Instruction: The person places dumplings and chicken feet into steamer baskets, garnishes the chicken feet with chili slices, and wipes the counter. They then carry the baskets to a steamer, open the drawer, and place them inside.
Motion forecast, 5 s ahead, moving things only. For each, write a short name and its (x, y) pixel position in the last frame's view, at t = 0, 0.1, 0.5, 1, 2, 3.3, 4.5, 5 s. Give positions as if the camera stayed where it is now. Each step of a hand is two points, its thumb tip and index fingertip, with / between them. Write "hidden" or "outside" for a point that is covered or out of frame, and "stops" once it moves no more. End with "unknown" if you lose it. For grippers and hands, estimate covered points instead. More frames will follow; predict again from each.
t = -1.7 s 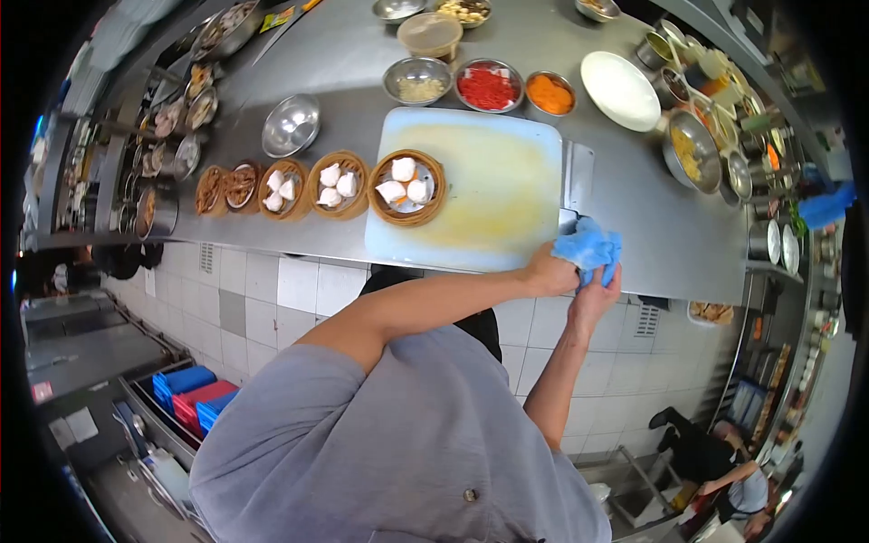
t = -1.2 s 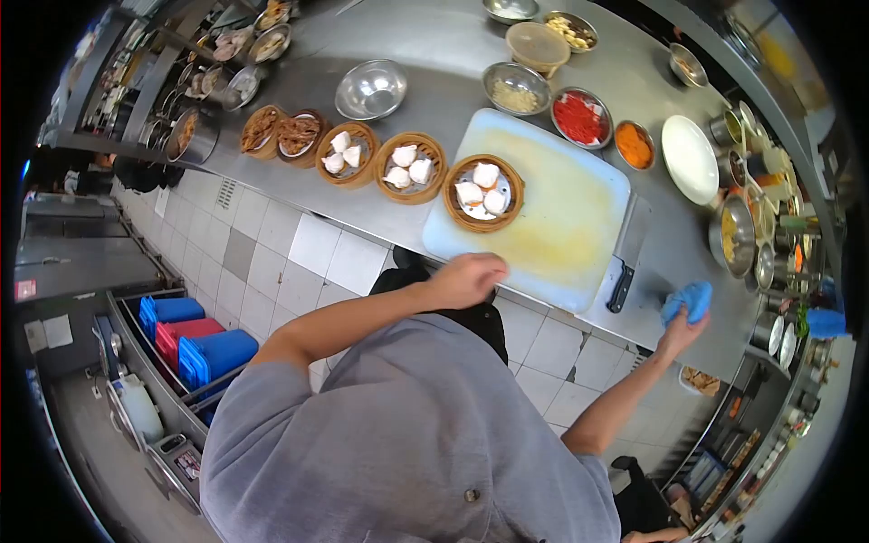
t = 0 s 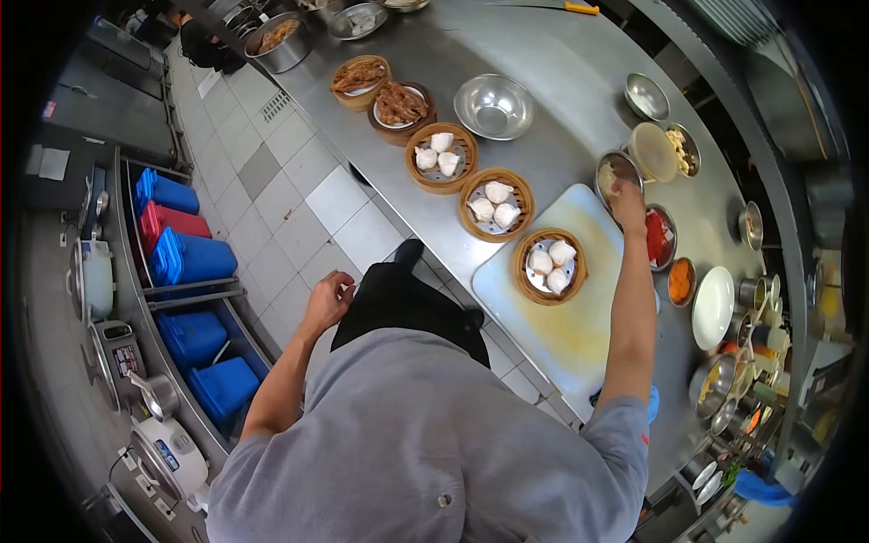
pinch of minced garlic: hidden hidden (635, 165) (410, 69) (395, 75) (360, 51) hidden hidden
left hand: (353, 289)/(350, 286) (350, 275)/(349, 272) (318, 167)/(320, 164) (297, 121)/(298, 123) (299, 148)/(300, 148) (290, 167)/(291, 166) (316, 213)/(314, 211) (333, 231)/(330, 226)
right hand: (612, 195)/(614, 185) (616, 195)/(619, 187) (639, 159)/(640, 156) (405, 69)/(411, 64) (391, 78)/(393, 75) (352, 56)/(356, 56) (640, 164)/(645, 161) (626, 190)/(629, 184)

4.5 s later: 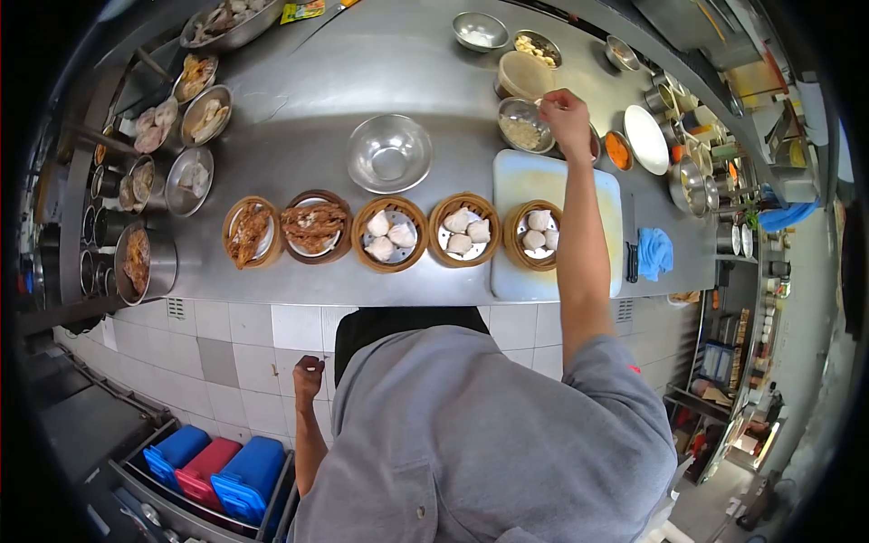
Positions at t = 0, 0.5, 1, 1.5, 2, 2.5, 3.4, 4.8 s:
red chili slices: hidden hidden hidden (596, 131) (456, 124) (306, 219) stops
left hand: (321, 361)/(317, 361) (352, 362)/(345, 360) (358, 378)/(351, 376) (344, 377)/(338, 375) (343, 376)/(337, 375) (348, 393)/(344, 393) (335, 383)/(331, 384) (337, 383)/(334, 383)
right hand: (542, 105)/(542, 99) (535, 128)/(533, 120) (585, 141)/(583, 133) (600, 134)/(598, 132) (465, 125)/(458, 120) (306, 221)/(306, 217) (501, 124)/(501, 123) (596, 126)/(593, 125)

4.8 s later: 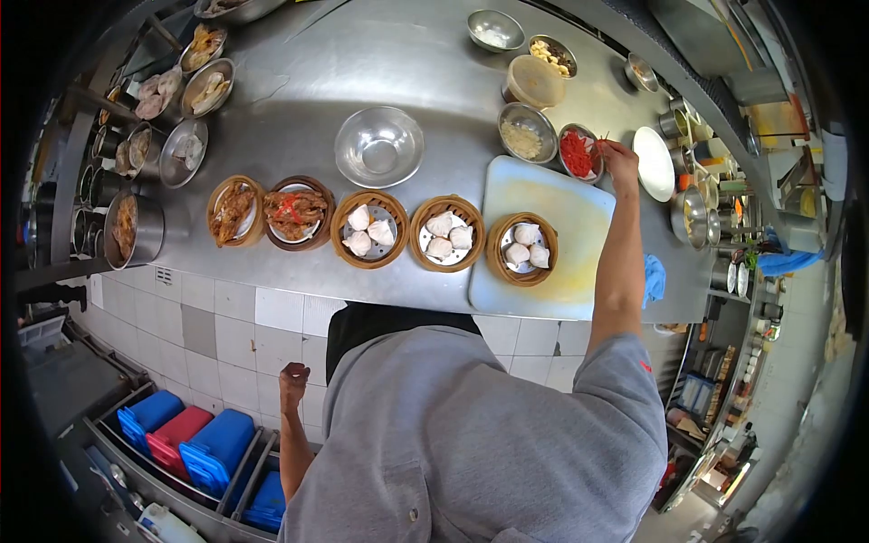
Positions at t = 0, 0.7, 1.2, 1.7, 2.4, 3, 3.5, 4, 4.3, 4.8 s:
red chili slices: (597, 141) (239, 175) (227, 208) stops
left hand: (307, 369)/(304, 369) (300, 371)/(296, 370) (296, 391)/(295, 393) (269, 355)/(267, 353) (316, 338)/(304, 326) (268, 257)/(248, 256) (198, 212)/(199, 208) (200, 194)/(203, 190) (271, 269)/(272, 259) (333, 267)/(328, 243)
right hand: (602, 143)/(599, 142) (236, 173)/(236, 170) (225, 189)/(220, 182) (354, 160)/(364, 122) (652, 286)/(665, 287) (642, 276)/(649, 278) (566, 279)/(567, 267) (364, 286)/(378, 278) (424, 267)/(441, 268) (461, 263)/(462, 265)

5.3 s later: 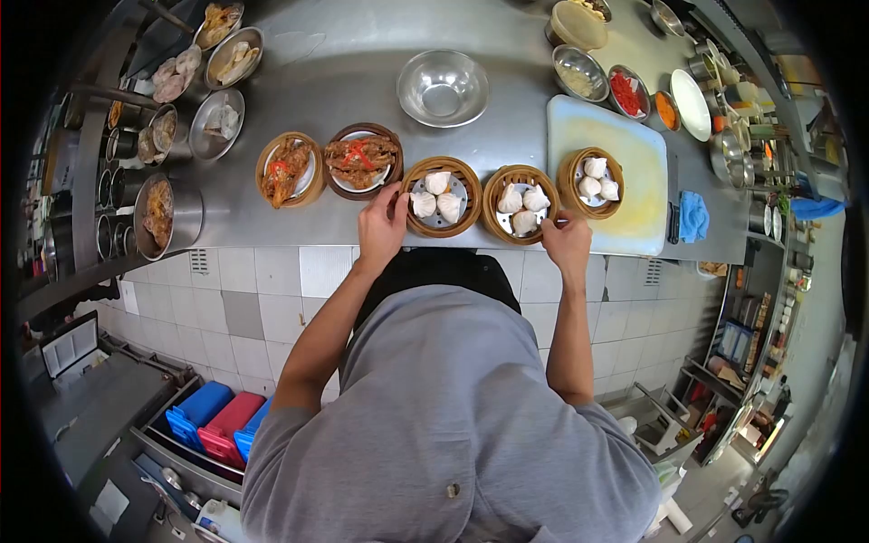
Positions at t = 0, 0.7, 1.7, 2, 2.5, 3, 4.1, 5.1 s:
bamboo basket of dumplings: (440, 195) (439, 196) (467, 200) (468, 200) hidden hidden (448, 203) (448, 203)
bamboo basket of dumplings: (520, 204) (489, 198) (466, 197) stops
bamboo basket of dumplings: (592, 182) (592, 182) (590, 182) (577, 175) (483, 192) (480, 194) (472, 203) (472, 203)
left hand: (404, 197)/(398, 186) (440, 230)/(429, 187) (453, 237)/(433, 188) (450, 243)/(427, 190) (454, 246)/(429, 182) (455, 240)/(428, 181) (260, 219)/(245, 199) (280, 214)/(257, 151)
right hand: (547, 222)/(552, 220) (528, 211)/(531, 202) (603, 207)/(605, 204) (603, 202)/(602, 190) (525, 205)/(524, 185) (522, 207)/(528, 188) (379, 259)/(385, 231) (323, 216)/(333, 170)

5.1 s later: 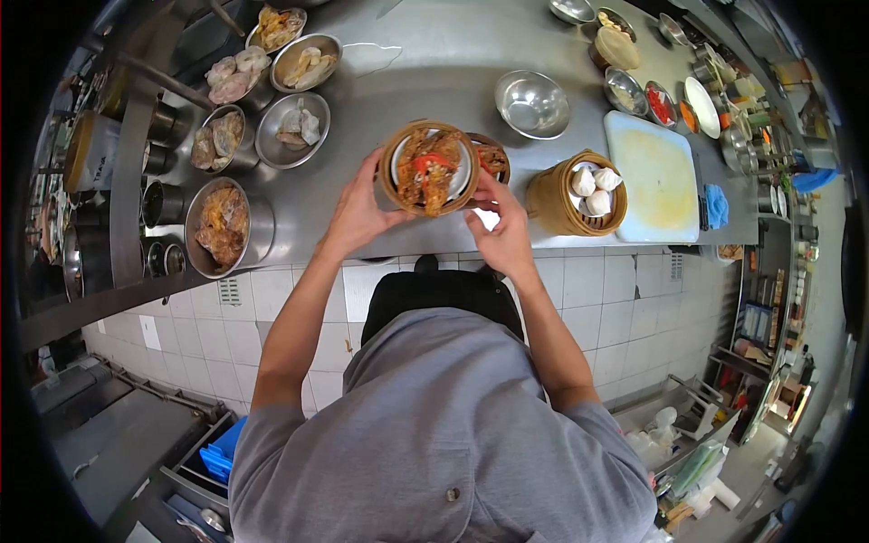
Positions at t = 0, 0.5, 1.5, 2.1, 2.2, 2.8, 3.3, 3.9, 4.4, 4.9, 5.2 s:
bamboo basket of dumplings: (545, 195) (545, 195) (545, 195) (545, 195) (545, 195) (545, 195) (545, 195) (547, 217) (540, 251) (622, 293) (657, 312)
bamboo basket of dumplings: (558, 194) (558, 194) (558, 194) (558, 194) (558, 194) (558, 194) (558, 194) (554, 210) (543, 244) (622, 291) (656, 313)
bamboo basket of dumplings: (591, 193) (591, 193) (591, 193) (591, 193) (591, 193) (591, 193) (591, 193) (568, 204) (557, 240) (639, 293) (672, 317)
dark bamboo basket of chicken feet: (490, 163) (490, 163) (471, 182) (524, 221) (556, 211) (605, 208) (601, 210) (579, 196) (566, 233) (647, 292) (679, 319)
light bamboo basket of chicken feet: (429, 168) (475, 159) (475, 162) (533, 196) (565, 187) (627, 182) (622, 182) (604, 173) (587, 212) (615, 281) (672, 341)
red chili slices: (432, 162) (484, 149) (485, 151) (553, 189) (592, 180) (652, 173) (648, 176) (626, 168) (604, 207) (631, 282) (685, 347)
left hand: (415, 214)/(385, 148) (455, 198)/(434, 134) (455, 205)/(445, 147) (500, 257)/(495, 169) (528, 248)/(533, 155) (594, 222)/(602, 151) (589, 217)/(594, 141) (566, 144)/(565, 156) (563, 184)/(560, 196) (621, 264)/(614, 269) (668, 312)/(661, 315)
right hand: (468, 214)/(481, 169) (512, 208)/(521, 167) (475, 214)/(512, 163) (535, 267)/(590, 207) (559, 261)/(611, 208) (614, 238)/(648, 203) (612, 239)/(649, 201) (606, 235)/(593, 231) (589, 247)/(577, 235) (625, 283)/(617, 267) (688, 351)/(688, 332)

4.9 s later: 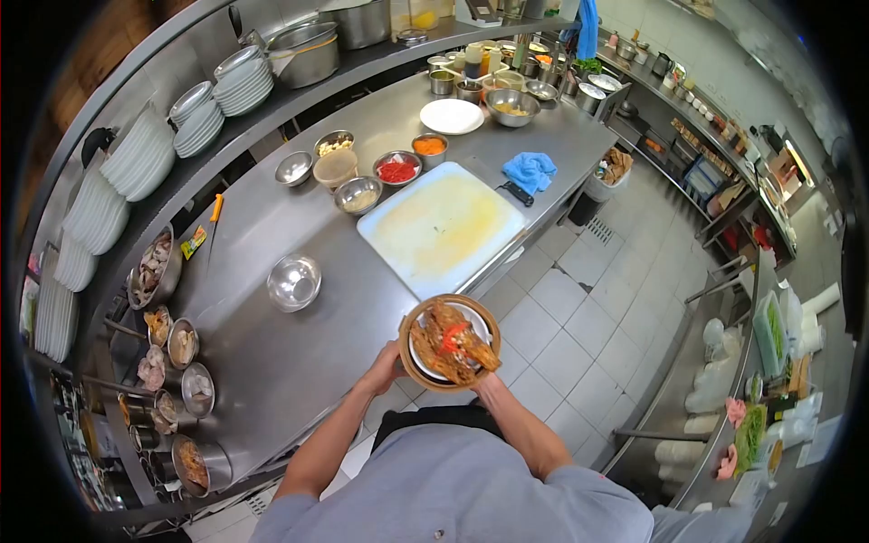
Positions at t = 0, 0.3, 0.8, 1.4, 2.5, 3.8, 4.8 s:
bamboo basket of dumplings: (478, 338) (538, 315) (616, 280) (655, 201) hidden hidden hidden
bamboo basket of dumplings: (482, 335) (542, 314) (621, 283) (658, 202) hidden hidden hidden
bamboo basket of dumplings: (486, 323) (554, 299) (640, 265) (671, 184) hidden hidden hidden
dark bamboo basket of chicken feet: (491, 320) (558, 301) (645, 273) (672, 189) (695, 134) hidden hidden
light bamboo basket of chicken feet: (449, 342) (556, 332) (661, 271) (681, 183) (704, 135) (595, 35) (508, 6)
red chili slices: (454, 334) (563, 328) (670, 271) (687, 180) (707, 136) (595, 34) (508, 5)
left hand: (406, 338)/(423, 341) (511, 322)/(521, 324) (632, 240)/(627, 256) (660, 166)/(657, 181) (689, 121)/(686, 132) (594, 28)/(586, 33) outside/(500, 2)
right hand: (468, 332)/(451, 327) (575, 325)/(555, 311) (651, 263)/(638, 253) (669, 181)/(655, 179) (705, 134)/(696, 132) (597, 37)/(590, 37) (510, 10)/(504, 11)

